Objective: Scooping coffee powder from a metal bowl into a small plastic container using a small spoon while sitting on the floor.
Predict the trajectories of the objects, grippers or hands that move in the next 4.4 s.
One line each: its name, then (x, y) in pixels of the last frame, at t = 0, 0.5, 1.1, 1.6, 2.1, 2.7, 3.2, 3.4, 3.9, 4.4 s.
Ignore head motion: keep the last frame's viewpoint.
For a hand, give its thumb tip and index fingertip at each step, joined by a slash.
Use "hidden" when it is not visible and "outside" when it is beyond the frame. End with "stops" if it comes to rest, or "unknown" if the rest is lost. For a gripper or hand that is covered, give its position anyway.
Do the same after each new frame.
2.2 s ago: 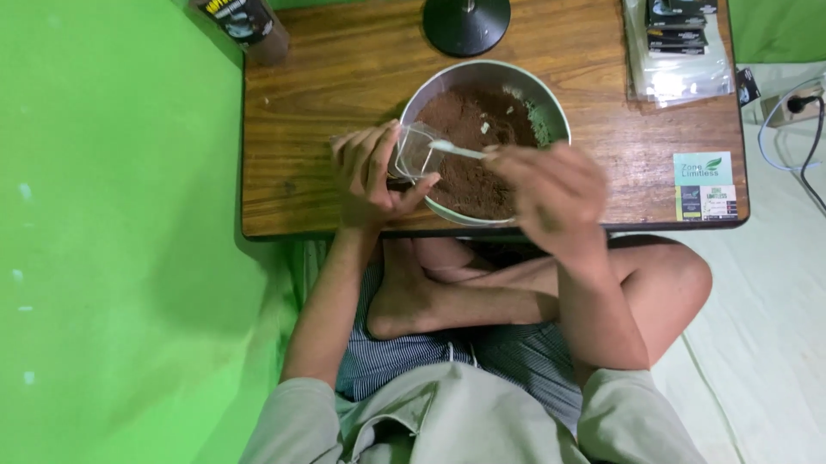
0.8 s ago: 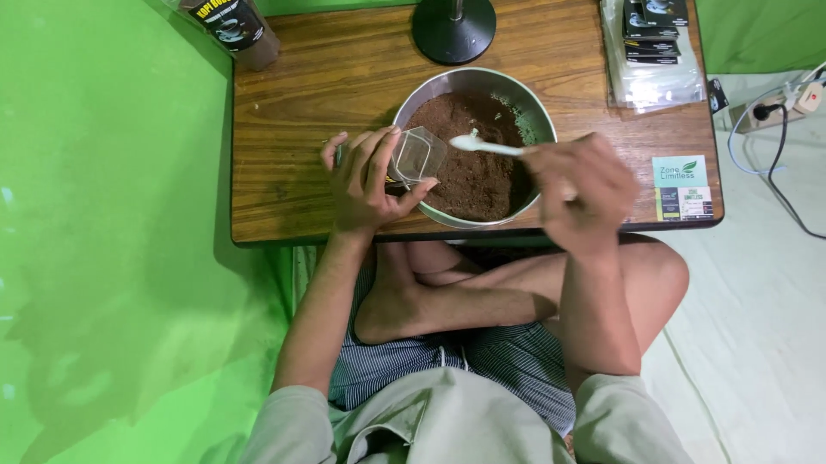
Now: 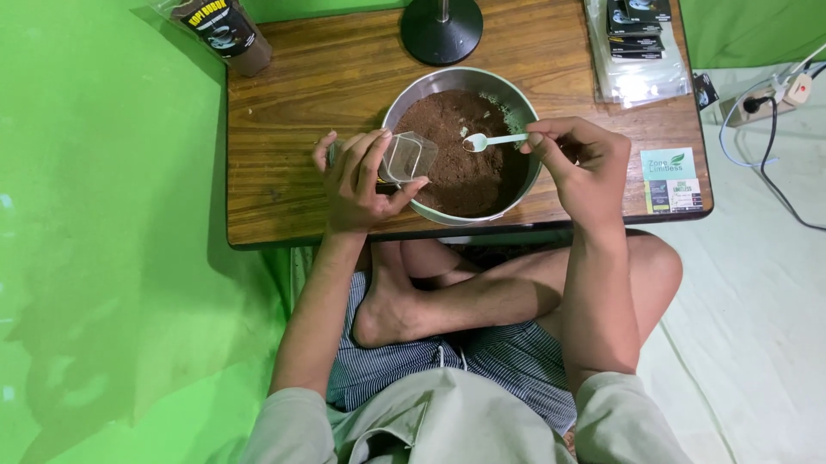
small white plastic spoon: (498, 139) (438, 158) (448, 161) (470, 164) (501, 146) (442, 164) (469, 156) (493, 142) (427, 168) (496, 148)
right hand: (528, 134)/(526, 130) (472, 165)/(458, 164) (500, 174)/(477, 174) (485, 166)/(485, 162) (523, 143)/(528, 136) (488, 173)/(473, 184) (491, 157)/(481, 153) (520, 137)/(518, 138) (461, 173)/(448, 178) (524, 146)/(510, 144)

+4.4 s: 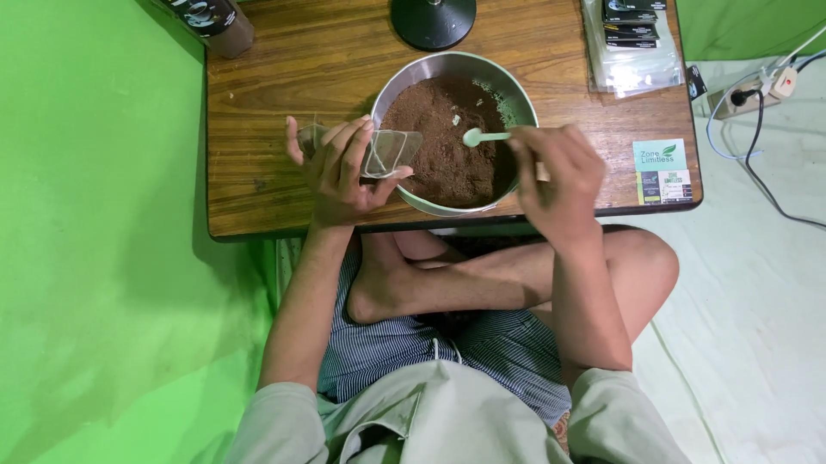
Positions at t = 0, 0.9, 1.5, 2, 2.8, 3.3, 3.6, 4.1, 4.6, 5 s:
small white plastic spoon: (492, 135) (514, 128) (526, 134) (508, 152) (492, 140) (415, 147) (503, 129) (479, 146) (490, 127) (424, 151)
left hand: (414, 169)/(374, 122) (439, 177)/(422, 120) (415, 167)/(391, 113) (415, 167)/(389, 111) (427, 148)/(387, 92) (431, 160)/(377, 106) (431, 161)/(375, 107) (427, 163)/(378, 115) (427, 161)/(378, 116) (426, 163)/(384, 118)
right hand: (520, 134)/(507, 132) (553, 126)/(553, 120) (567, 134)/(559, 137) (535, 144)/(535, 141) (518, 136)/(527, 134) (448, 157)/(443, 162) (542, 135)/(536, 140) (504, 148)/(501, 145) (524, 126)/(528, 116) (465, 169)/(452, 169)

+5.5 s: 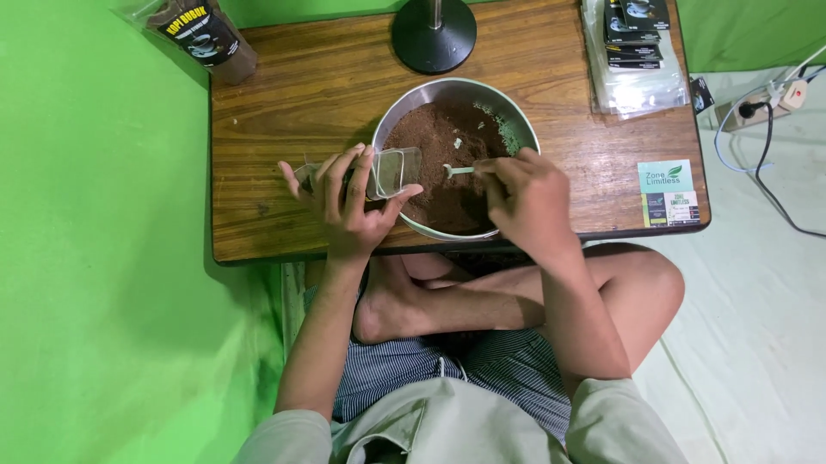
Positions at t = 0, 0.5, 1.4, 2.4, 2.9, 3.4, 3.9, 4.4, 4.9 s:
small white plastic spoon: (463, 170) (484, 155) (514, 143) (517, 155) (488, 186) (460, 196) (483, 168) (468, 163) (462, 174)
left hand: (422, 190)/(375, 150) (419, 185)/(377, 149) (358, 193)/(309, 138) (370, 187)/(328, 139) (394, 189)/(377, 134) (420, 217)/(390, 134) (416, 215)/(373, 146) (416, 205)/(373, 149) (416, 204)/(370, 145)
right hand: (488, 174)/(488, 181) (517, 152)/(521, 146) (554, 153)/(548, 161) (553, 158)/(546, 160) (510, 180)/(510, 176) (473, 193)/(471, 193) (507, 163)/(516, 155) (507, 159)/(518, 151) (502, 181)/(493, 189)

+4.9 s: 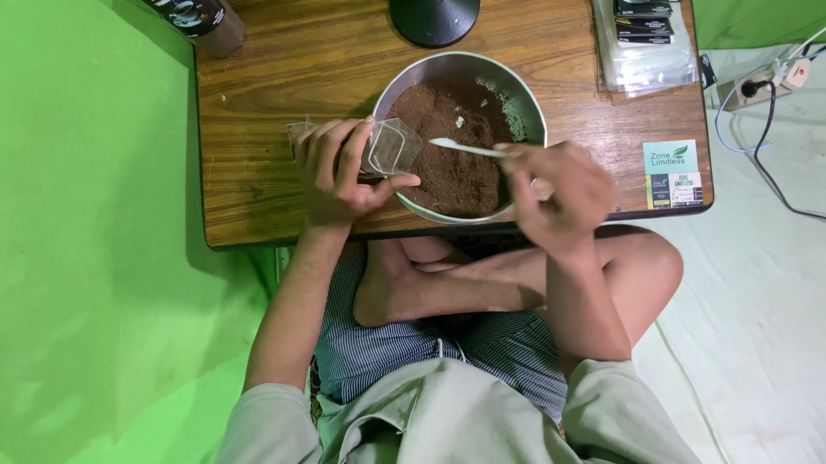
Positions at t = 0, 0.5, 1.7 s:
small white plastic spoon: (470, 148) (488, 135) (490, 135)
right hand: (512, 156)/(502, 165) (511, 131)/(512, 127) (519, 141)/(512, 139)

